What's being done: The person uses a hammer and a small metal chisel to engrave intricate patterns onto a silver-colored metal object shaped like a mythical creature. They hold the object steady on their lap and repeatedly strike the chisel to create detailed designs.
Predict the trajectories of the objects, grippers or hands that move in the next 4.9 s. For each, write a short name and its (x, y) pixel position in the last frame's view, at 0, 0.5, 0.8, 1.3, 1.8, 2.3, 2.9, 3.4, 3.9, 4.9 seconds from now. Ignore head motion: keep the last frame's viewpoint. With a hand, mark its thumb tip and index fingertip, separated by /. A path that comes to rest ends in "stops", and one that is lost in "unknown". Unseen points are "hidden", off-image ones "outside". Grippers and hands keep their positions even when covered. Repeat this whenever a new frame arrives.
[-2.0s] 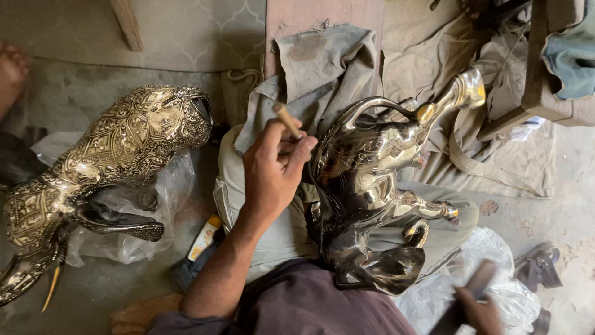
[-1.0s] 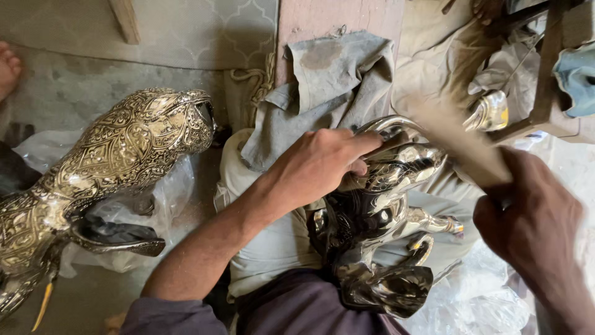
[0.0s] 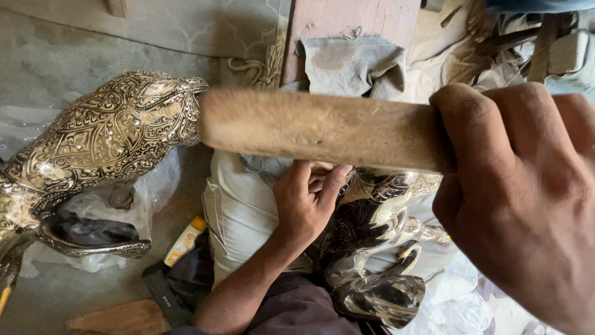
wooden mallet stick: (400, 135) (529, 163) (508, 176) (501, 184) (532, 261) (530, 219) (527, 105) (511, 191) (517, 247) (523, 218)
small wooden-handled chisel: (325, 167) (335, 166) (389, 192) (327, 180) (289, 172) (355, 165) (371, 158) (390, 182) (400, 188) (410, 188)
left hand: (341, 169)/(333, 165) (343, 181)/(334, 174) (428, 189)/(417, 172) (404, 192)/(398, 178) (310, 192)/(300, 173) (373, 186)/(364, 161) (391, 184)/(375, 164) (388, 205)/(392, 187) (394, 196)/(416, 192) (383, 176)/(415, 182)
right hand: (470, 156)/(444, 112) (445, 136)/(479, 93) (473, 176)/(509, 167) (494, 261)/(534, 238) (498, 275)/(511, 272) (489, 250)/(529, 230) (543, 154)/(553, 105) (549, 222)/(561, 170) (528, 268)/(543, 245) (520, 234)/(528, 228)

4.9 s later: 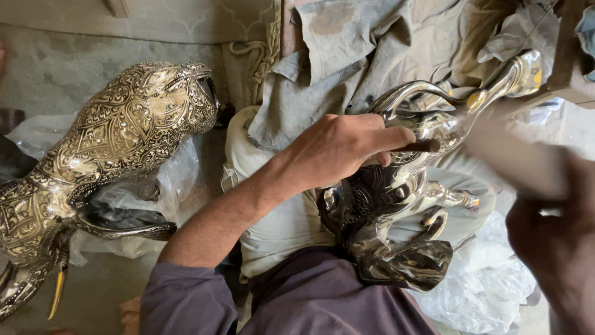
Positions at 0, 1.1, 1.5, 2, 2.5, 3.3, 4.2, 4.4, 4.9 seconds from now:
wooden mallet stick: (535, 169) (526, 40) (556, 109) (534, 162) (504, 130) (413, 78) (484, 68) (513, 118) (529, 145)
small wooden-handled chisel: (412, 147) (371, 112) (395, 135) (410, 133) (332, 139) (310, 147) (361, 128) (372, 138) (338, 124)
left hand: (385, 139)/(415, 139) (386, 139)/(373, 111) (393, 157)/(402, 134) (402, 152)/(416, 131) (353, 150)/(338, 135) (332, 154)/(319, 147) (371, 152)/(366, 134) (375, 161)/(375, 143) (359, 146)/(348, 131)
right hand: (532, 186)/(540, 178) (548, 99)/(561, 41) (567, 145)/(563, 98) (567, 188)/(572, 154) (538, 158)/(522, 117) (314, 119)/(319, 85) (537, 93)/(524, 74) (550, 154)/(537, 111) (568, 169)/(557, 129)

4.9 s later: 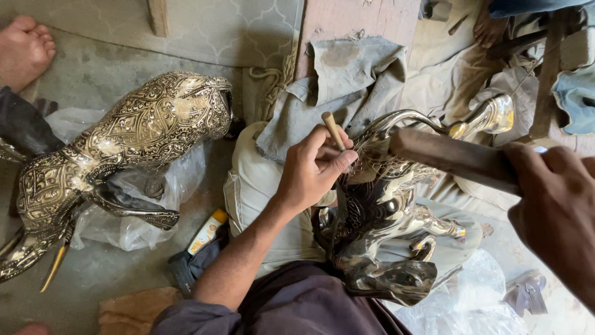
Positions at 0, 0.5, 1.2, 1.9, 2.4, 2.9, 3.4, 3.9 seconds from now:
wooden mallet stick: (493, 167) (446, 91) (458, 66) (439, 57) (456, 75) (494, 180) (504, 196) (481, 143)
small wooden-handled chisel: (336, 136) (338, 143) (327, 145) (334, 145) (349, 142) (371, 166) (358, 158) (339, 149)
left hand: (352, 156)/(344, 144) (354, 158)/(348, 148) (348, 153)/(337, 149) (351, 154)/(343, 147) (366, 163)/(359, 152) (373, 178)/(392, 161) (358, 162)/(366, 160) (359, 158)/(345, 151)
right hand: (525, 189)/(513, 154) (436, 76)/(425, 70) (401, 93)/(431, 93) (384, 68)/(401, 62) (484, 81)/(464, 67) (522, 189)/(526, 158) (527, 214)/(530, 188) (503, 152)/(485, 124)

